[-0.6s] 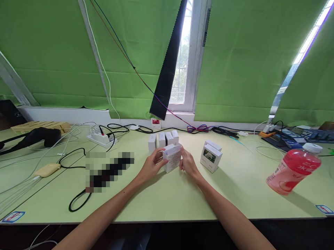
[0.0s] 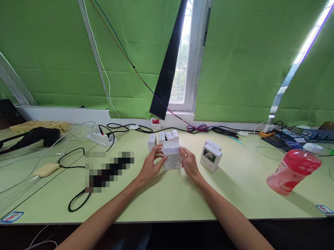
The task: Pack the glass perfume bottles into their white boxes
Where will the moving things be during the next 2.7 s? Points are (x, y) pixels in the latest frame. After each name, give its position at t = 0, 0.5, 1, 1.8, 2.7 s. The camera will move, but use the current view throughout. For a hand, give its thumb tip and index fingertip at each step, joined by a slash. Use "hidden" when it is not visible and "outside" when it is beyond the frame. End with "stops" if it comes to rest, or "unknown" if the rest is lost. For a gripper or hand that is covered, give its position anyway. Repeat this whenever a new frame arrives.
left hand: (166, 156)/(164, 144) (166, 158)/(169, 148) (166, 158)/(170, 151) (167, 158)/(170, 153) (167, 160)/(170, 150)
right hand: (179, 147)/(180, 157) (179, 147)/(181, 157) (179, 148)/(178, 157) (180, 149)/(182, 150) (181, 148)/(179, 149)

